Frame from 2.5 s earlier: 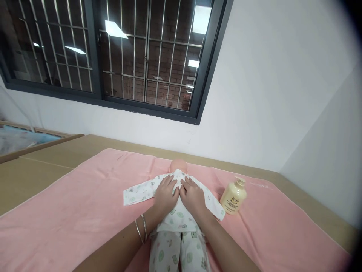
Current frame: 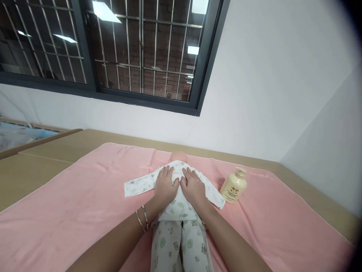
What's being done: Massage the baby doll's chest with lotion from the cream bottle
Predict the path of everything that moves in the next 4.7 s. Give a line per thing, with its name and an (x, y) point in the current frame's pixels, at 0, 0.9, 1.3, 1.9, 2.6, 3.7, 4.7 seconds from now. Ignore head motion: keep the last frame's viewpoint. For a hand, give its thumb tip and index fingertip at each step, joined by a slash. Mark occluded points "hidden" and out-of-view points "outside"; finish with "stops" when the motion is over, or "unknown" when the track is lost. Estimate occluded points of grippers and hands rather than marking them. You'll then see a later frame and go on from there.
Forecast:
left hand: (175, 178)/(174, 168) (175, 178)/(174, 169) (175, 177)/(174, 169) (174, 178)/(177, 174) (174, 179)/(179, 173) (173, 179)/(176, 169) (175, 178)/(175, 169)

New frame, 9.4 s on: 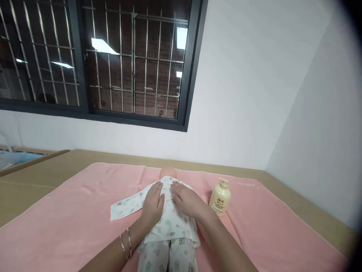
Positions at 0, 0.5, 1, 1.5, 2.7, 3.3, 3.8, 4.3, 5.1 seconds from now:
left hand: (162, 194)/(163, 184) (178, 181)/(181, 179) (203, 164)/(209, 168) (189, 176)/(200, 179) (140, 187)/(166, 172) (138, 205)/(153, 181) (165, 180)/(164, 176) (161, 188)/(164, 183) (163, 190)/(166, 184)
right hand: (174, 194)/(169, 184) (229, 174)/(226, 167) (220, 179)/(214, 181) (217, 175)/(215, 180) (134, 231)/(144, 189) (146, 225)/(158, 190) (171, 185)/(173, 171) (166, 194)/(168, 183) (166, 195)/(162, 186)

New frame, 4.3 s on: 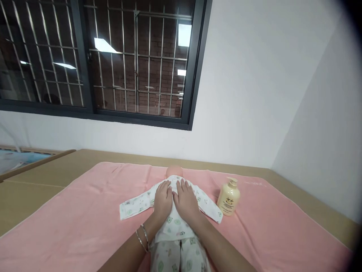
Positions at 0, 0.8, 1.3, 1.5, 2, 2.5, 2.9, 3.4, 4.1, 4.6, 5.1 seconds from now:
left hand: (169, 187)/(172, 182) (171, 189)/(173, 183) (174, 189)/(169, 181) (174, 189)/(170, 181) (174, 190)/(174, 185) (174, 190)/(173, 181) (174, 190)/(173, 185) (174, 190)/(173, 181) (174, 191)/(174, 187) (173, 191)/(173, 190) (173, 190)/(172, 186)
right hand: (175, 193)/(176, 182) (175, 194)/(169, 185) (179, 188)/(180, 182) (179, 188)/(179, 179) (180, 188)/(180, 188) (180, 188)/(178, 180) (180, 188)/(180, 187) (180, 188)/(179, 180) (180, 189)/(180, 182) (181, 189)/(182, 188) (181, 189)/(181, 188)

